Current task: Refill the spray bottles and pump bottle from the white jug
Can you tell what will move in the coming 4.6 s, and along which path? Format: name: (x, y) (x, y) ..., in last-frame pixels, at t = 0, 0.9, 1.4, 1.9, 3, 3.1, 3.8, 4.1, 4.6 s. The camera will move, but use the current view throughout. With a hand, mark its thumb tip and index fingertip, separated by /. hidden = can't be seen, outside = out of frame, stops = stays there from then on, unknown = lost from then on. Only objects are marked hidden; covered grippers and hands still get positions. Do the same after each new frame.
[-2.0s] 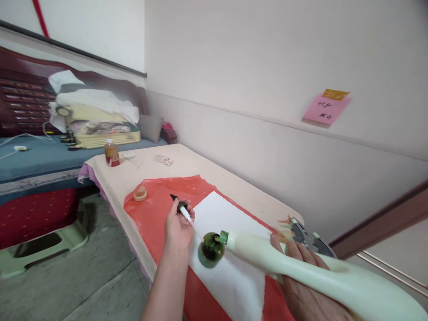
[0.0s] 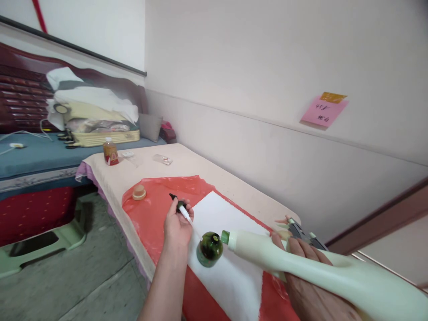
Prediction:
white detergent jug: (330, 278) (325, 274) (325, 272) (324, 270) (320, 262) (320, 260) (313, 247) (309, 240) (303, 233)
right hand: (293, 267)/(275, 239) (288, 263)/(273, 235) (289, 263)/(272, 234) (292, 261)/(272, 234) (289, 258)/(261, 228) (289, 257)/(260, 228) (277, 245)/(254, 223) (271, 243)/(248, 221) (264, 239)/(243, 218)

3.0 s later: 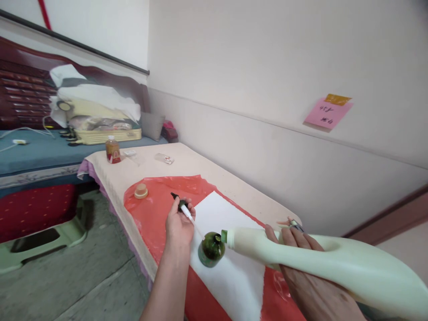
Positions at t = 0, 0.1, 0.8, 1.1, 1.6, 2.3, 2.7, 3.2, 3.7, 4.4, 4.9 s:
white detergent jug: (326, 264) (326, 262) (319, 249) (315, 242) (309, 235) (311, 237) (313, 238) (322, 244) (278, 237) (252, 233) (251, 230)
right hand: (294, 259)/(266, 229) (294, 259)/(265, 228) (281, 247)/(258, 224) (275, 243)/(252, 222) (269, 239)/(248, 219) (272, 240)/(251, 219) (273, 241)/(251, 220) (299, 246)/(265, 217) unknown

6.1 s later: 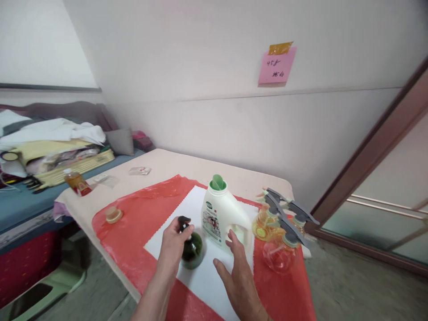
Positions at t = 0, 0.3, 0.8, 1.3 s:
left hand: (193, 223)/(190, 219) (196, 241)/(191, 222) (188, 236)/(187, 220) (190, 232)/(186, 224)
right hand: (220, 257)/(230, 233) (219, 262)/(226, 235) (215, 279)/(216, 244) (211, 284)/(215, 242)

